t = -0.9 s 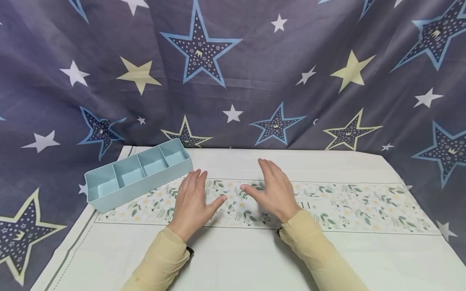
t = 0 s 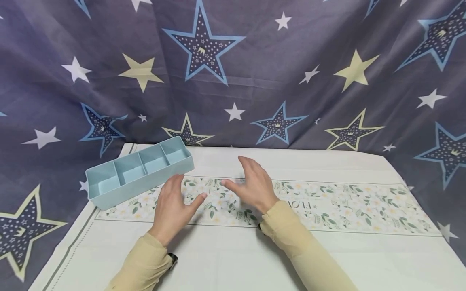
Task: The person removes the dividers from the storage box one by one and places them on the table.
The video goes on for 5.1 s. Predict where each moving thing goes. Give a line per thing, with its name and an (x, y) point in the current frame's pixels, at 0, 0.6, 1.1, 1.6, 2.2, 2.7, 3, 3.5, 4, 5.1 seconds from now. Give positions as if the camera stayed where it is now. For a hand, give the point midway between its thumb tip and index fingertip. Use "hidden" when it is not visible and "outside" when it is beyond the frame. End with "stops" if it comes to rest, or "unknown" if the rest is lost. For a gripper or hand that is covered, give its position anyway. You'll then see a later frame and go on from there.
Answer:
left hand: (188, 184) (171, 189) (148, 188) (123, 191) (101, 198) (94, 198) stops
right hand: (226, 168) (212, 165) (204, 165) (194, 161) (186, 157) (188, 154) (189, 153) (183, 153) stops

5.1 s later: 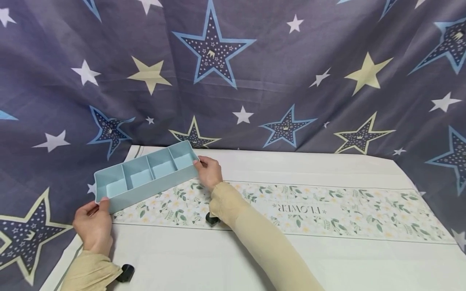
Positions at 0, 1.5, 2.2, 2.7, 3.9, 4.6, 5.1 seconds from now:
light blue storage box: (148, 178) (156, 178) (164, 178) (168, 178) (172, 177) (175, 177) (177, 177)
light blue divider: (173, 158) (180, 162) (188, 163) (191, 163) (196, 164) (199, 164) (200, 164)
left hand: (98, 199) (105, 198) (114, 196) (117, 196) (122, 194) (126, 193) (127, 193)
right hand: (191, 158) (199, 163) (207, 164) (210, 165) (215, 166) (217, 166) (219, 166)

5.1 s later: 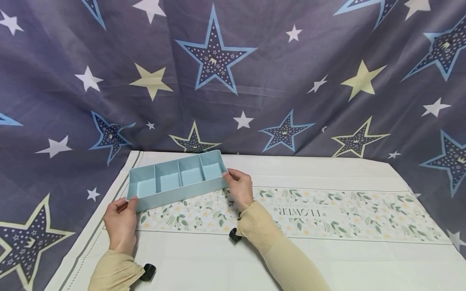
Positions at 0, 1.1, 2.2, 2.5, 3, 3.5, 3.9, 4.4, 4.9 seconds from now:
light blue storage box: (178, 181) (190, 180) (195, 179) (197, 179) (200, 179) (202, 179) (205, 178) (209, 178) (212, 177)
light blue divider: (202, 168) (213, 168) (218, 168) (220, 168) (223, 169) (225, 168) (228, 169) (231, 169) (235, 169)
left hand: (128, 198) (140, 195) (144, 193) (147, 192) (151, 191) (153, 190) (156, 189) (160, 188) (163, 187)
right hand: (220, 170) (230, 171) (235, 172) (237, 172) (240, 173) (242, 173) (245, 173) (248, 174) (252, 174)

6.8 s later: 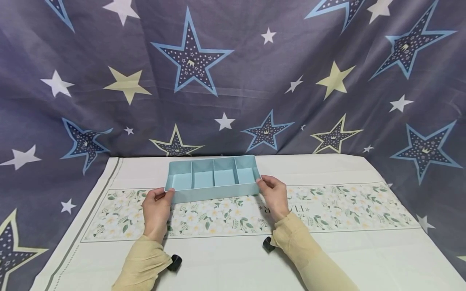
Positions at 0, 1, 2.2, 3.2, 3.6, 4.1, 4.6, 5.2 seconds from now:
light blue storage box: (213, 179) (221, 179) (231, 178) (236, 178) stops
light blue divider: (236, 171) (243, 171) (253, 172) (258, 172) stops
left hand: (164, 189) (171, 187) (182, 186) (187, 185) stops
right hand: (253, 177) (260, 178) (270, 179) (275, 179) (275, 179) (275, 179) (276, 179) (279, 175)

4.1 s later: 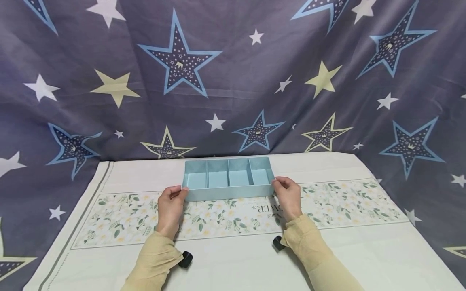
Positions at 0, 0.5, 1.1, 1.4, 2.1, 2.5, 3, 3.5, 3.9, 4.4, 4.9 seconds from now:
right hand: (267, 179) (268, 178) (271, 175) (270, 174) (265, 173) (261, 172) (256, 169) (249, 170) (247, 169) (245, 170) (243, 171)

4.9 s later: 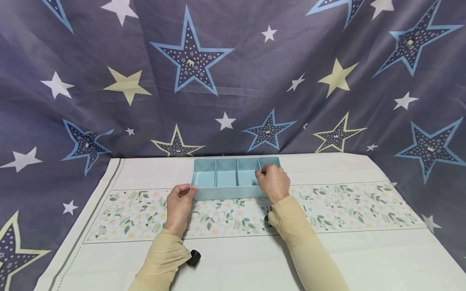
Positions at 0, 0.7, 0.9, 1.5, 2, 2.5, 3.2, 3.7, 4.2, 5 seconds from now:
right hand: (252, 171) (253, 171) (253, 171) (254, 172) (255, 172) (255, 171) (256, 168) (257, 168) (258, 164) (261, 158)

